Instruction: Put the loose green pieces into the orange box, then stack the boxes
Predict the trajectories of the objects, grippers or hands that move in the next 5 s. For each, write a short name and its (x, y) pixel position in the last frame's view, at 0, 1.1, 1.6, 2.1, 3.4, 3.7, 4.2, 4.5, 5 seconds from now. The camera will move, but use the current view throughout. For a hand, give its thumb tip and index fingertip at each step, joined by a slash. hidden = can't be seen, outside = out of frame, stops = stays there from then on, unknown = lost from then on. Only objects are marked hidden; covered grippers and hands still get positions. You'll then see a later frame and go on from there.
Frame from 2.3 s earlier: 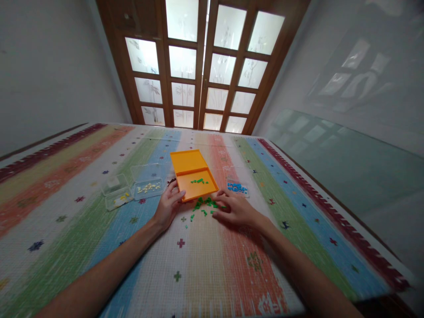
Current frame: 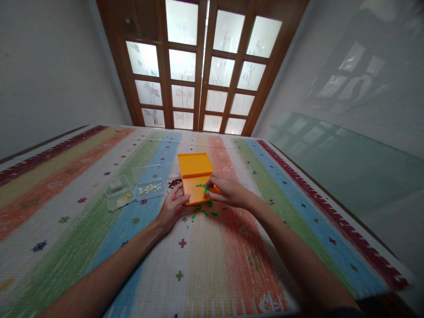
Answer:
bunch of small green pieces: (207, 190) (203, 189) (202, 191) (198, 187) (202, 191) (204, 193) (196, 186) stops
small green piece: (215, 214) (215, 214) (215, 214) (215, 214) (209, 186) (210, 185) hidden hidden hidden
right hand: (208, 194)/(208, 191) (208, 190)/(205, 189) (206, 188)/(205, 191) (214, 207)/(219, 209) (211, 187)/(212, 189) (213, 184)/(212, 183) (229, 200)/(227, 202) (230, 209)/(224, 210) (223, 211)/(218, 211)

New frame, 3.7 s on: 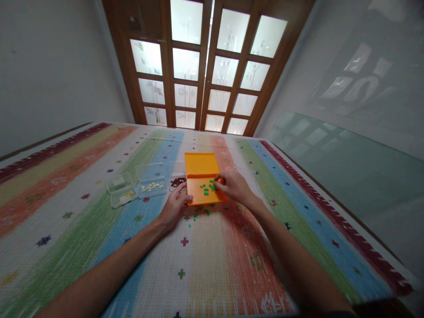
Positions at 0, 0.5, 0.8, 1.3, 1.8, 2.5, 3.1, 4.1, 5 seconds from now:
orange hinged box: (203, 178) (196, 174) (195, 174) (195, 174) (195, 174) (195, 175) (196, 174) (199, 176) (194, 172)
bunch of small green pieces: (206, 193) (199, 185) (199, 186) (199, 185) (199, 186) (199, 186) (199, 186) (203, 189) (199, 184)
small green piece: (226, 208) (226, 208) (226, 208) (220, 209) (217, 208) (219, 208) (219, 208) (210, 187) hidden
left hand: (195, 197)/(194, 184) (190, 191)/(186, 181) (190, 191)/(186, 181) (189, 190)/(185, 181) (189, 191)/(185, 180) (189, 190)/(186, 180) (189, 191)/(186, 181) (193, 193)/(190, 182) (189, 188)/(186, 178)
right hand: (216, 183)/(215, 183) (231, 200)/(229, 202) (232, 209)/(226, 209) (225, 210)/(220, 210) (222, 211)/(216, 211) (223, 212)/(218, 209) (223, 211)/(220, 210) (212, 192)/(212, 191) (221, 203)/(224, 207)

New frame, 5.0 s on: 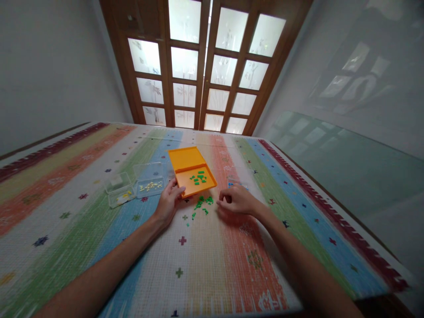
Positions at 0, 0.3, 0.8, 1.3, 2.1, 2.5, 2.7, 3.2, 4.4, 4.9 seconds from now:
bunch of small green pieces: hidden (211, 200) (213, 202) (213, 203) (207, 183) (209, 184) (210, 183) (213, 181) hidden hidden
right hand: (219, 202)/(222, 206) (219, 204)/(211, 203) (217, 205)/(215, 201) (216, 205)/(213, 207) (209, 185)/(208, 185) (211, 186)/(210, 187) (212, 183)/(211, 184) (216, 181)/(213, 181) (216, 206)/(212, 206) (215, 205)/(211, 206)

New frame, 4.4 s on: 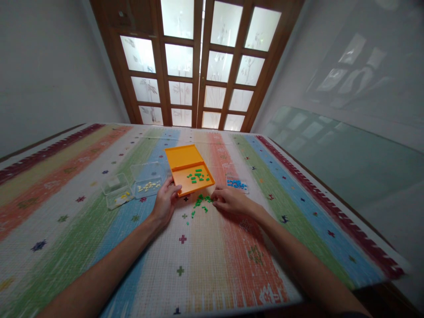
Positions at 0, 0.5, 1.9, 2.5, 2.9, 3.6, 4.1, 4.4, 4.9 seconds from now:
bunch of small green pieces: (210, 199) (210, 200) (210, 200) (208, 202) (208, 200) (212, 201) (206, 195) (202, 190) (195, 183)
right hand: (215, 204)/(212, 203) (215, 203)/(211, 204) (215, 204)/(212, 202) (209, 204)/(209, 204) (211, 203)/(209, 205) (217, 203)/(213, 204) (217, 204)/(213, 206) (215, 202)/(213, 204) (199, 182)/(196, 185)

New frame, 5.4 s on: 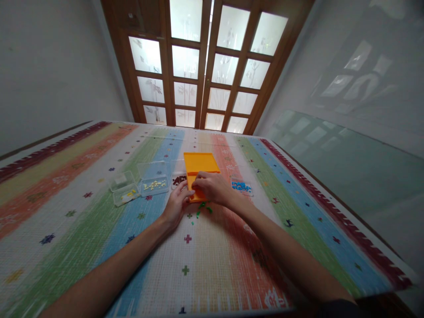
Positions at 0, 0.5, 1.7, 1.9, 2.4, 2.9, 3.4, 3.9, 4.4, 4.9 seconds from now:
orange hinged box: (201, 176) (202, 176) (201, 176) (201, 176) (201, 176) (199, 173) (194, 169) stops
left hand: (197, 191)/(196, 182) (196, 191)/(195, 180) (195, 191)/(194, 180) (195, 190)/(194, 180) (195, 191)/(194, 179) (193, 188)/(191, 178) (187, 183)/(185, 175) stops
right hand: (197, 186)/(192, 188) (199, 189)/(192, 190) (199, 187)/(196, 186) (200, 185)/(196, 185) (201, 186)/(196, 188) (211, 186)/(207, 187) (215, 200)/(211, 203) (215, 201)/(210, 203) (216, 203)/(211, 204) (217, 202)/(213, 205)

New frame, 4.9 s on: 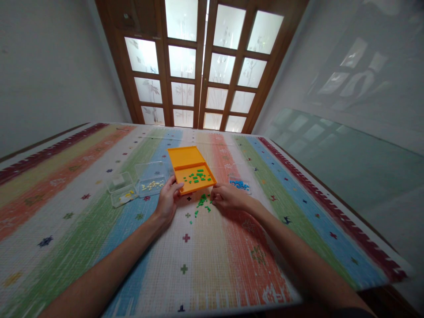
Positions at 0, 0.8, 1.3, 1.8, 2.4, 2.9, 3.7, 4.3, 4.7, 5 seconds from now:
orange hinged box: (191, 170) (194, 172) (203, 176) (202, 176) (190, 167) stops
bunch of small green pieces: (211, 198) (204, 195) (196, 180) (196, 178) (183, 173) stops
left hand: (185, 183)/(184, 176) (188, 186)/(187, 177) (197, 191)/(195, 180) (195, 190)/(194, 181) (182, 181)/(182, 173) (183, 181)/(181, 173) (183, 182)/(183, 174) stops
right hand: (215, 201)/(211, 204) (207, 195)/(207, 197) (199, 180)/(196, 181) (201, 179)/(196, 180) (219, 187)/(219, 190) (210, 195)/(209, 198) (214, 197)/(210, 197) (211, 201)/(207, 199) (212, 201)/(206, 204) (210, 203)/(208, 204)

